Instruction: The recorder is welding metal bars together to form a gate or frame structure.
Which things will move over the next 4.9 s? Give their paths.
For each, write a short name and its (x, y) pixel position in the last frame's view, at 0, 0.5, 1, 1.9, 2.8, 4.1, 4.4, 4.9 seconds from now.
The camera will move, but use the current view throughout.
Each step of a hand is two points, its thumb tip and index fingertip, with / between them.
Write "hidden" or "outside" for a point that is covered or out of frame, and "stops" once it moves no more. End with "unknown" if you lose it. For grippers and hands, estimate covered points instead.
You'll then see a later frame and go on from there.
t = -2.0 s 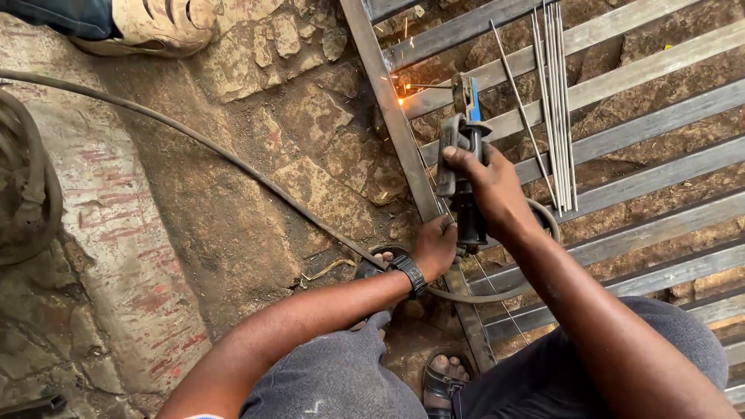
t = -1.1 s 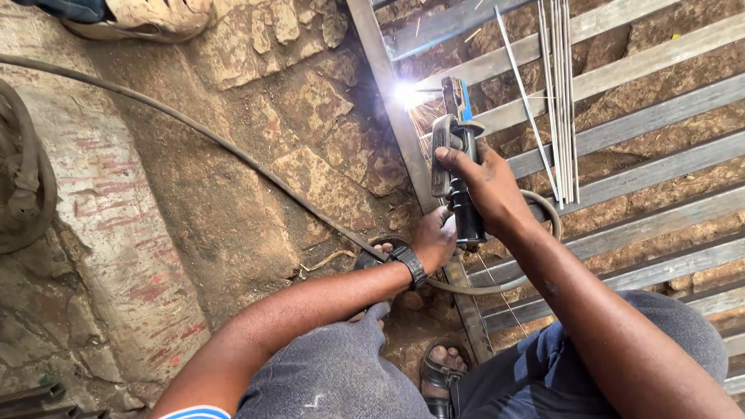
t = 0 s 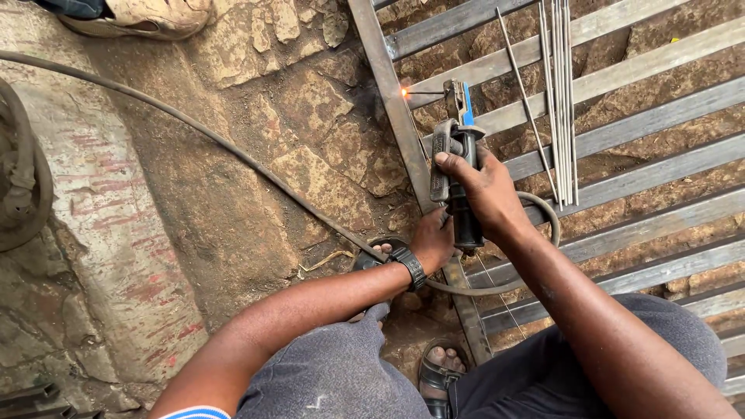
left hand: (456, 214)/(459, 217) (456, 212)/(459, 215) (458, 215)/(457, 212) (455, 216)/(454, 215) (454, 212)/(457, 212) (454, 214)/(457, 216) (450, 217)/(446, 211) (455, 217)/(453, 220)
right hand: (444, 159)/(446, 157) (444, 157)/(447, 157) (440, 161)/(445, 156) (442, 163)/(445, 159) (448, 155)/(451, 155) (445, 163)/(450, 146) (430, 170)/(448, 156) (435, 170)/(448, 163)

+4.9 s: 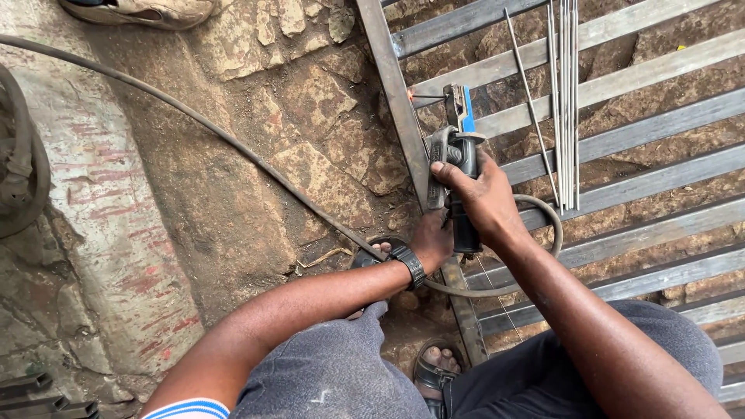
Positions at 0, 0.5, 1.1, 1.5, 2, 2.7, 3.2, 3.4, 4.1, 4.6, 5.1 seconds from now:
left hand: (456, 217)/(454, 220) (445, 231)/(447, 231) (454, 218)/(449, 216) (458, 215)/(456, 222) (454, 217)/(452, 228) stops

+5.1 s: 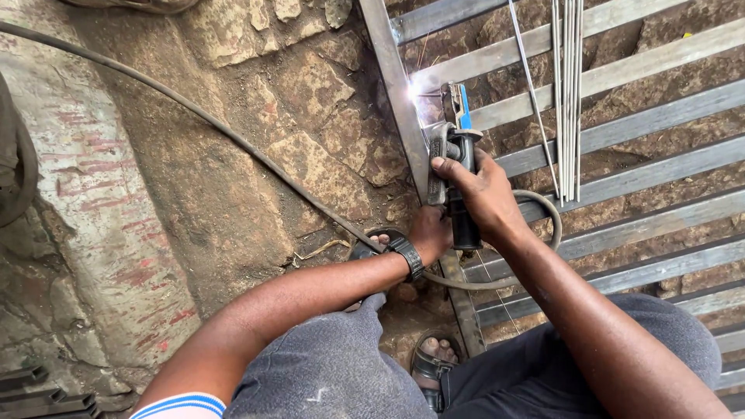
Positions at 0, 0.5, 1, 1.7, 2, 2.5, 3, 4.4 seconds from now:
black and blue electrode holder: (458, 164) (463, 159) (460, 164) (459, 165) (460, 163) (463, 157) (459, 165) (510, 185)
right hand: (441, 164)/(449, 160) (447, 159)/(456, 152) (444, 163)/(449, 159) (442, 164)/(449, 159) (443, 161)/(447, 156) (451, 154)/(456, 152) (444, 160)/(447, 162) (507, 173)/(501, 178)

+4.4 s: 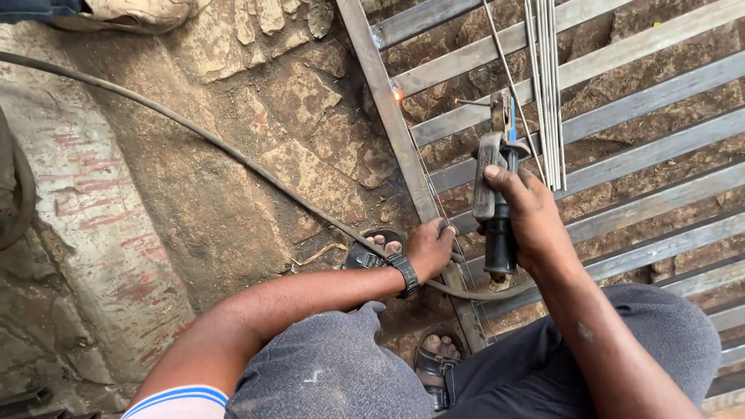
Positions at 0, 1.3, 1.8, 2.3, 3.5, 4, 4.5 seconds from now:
black and blue electrode holder: (497, 183) hidden (599, 262) (509, 127) (482, 126) stops
thin metal filler rod: (445, 216) hidden hidden outside (168, 203) (162, 215) (166, 213)
grey welding cable: (256, 170) hidden (201, 150) (241, 169) (282, 157) stops
left hand: (452, 226)/(449, 233) (272, 296)/(307, 271) (304, 300)/(305, 295) (151, 75)/(134, 86) (174, 206)/(176, 206) (167, 218)/(166, 218) (171, 213)/(173, 211)

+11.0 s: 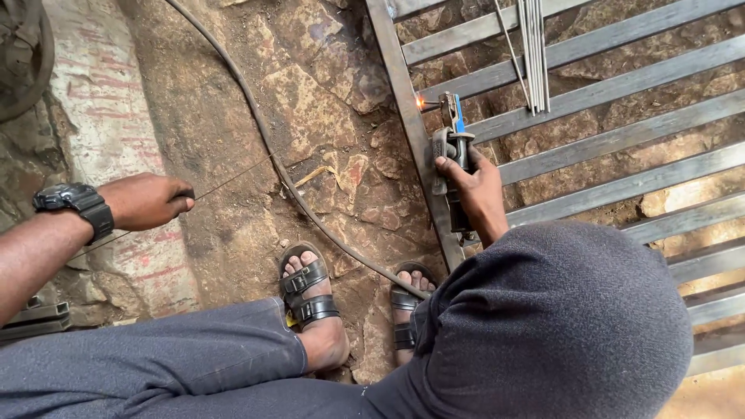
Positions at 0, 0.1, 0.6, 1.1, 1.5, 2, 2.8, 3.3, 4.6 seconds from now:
right hand: (440, 162)/(451, 151) (438, 163)/(451, 151) (438, 166)/(450, 154) (431, 183)/(460, 157) (451, 163)/(457, 158) (439, 173)/(450, 159) (436, 188)/(478, 143) (433, 191)/(465, 141) (431, 181)/(451, 160)

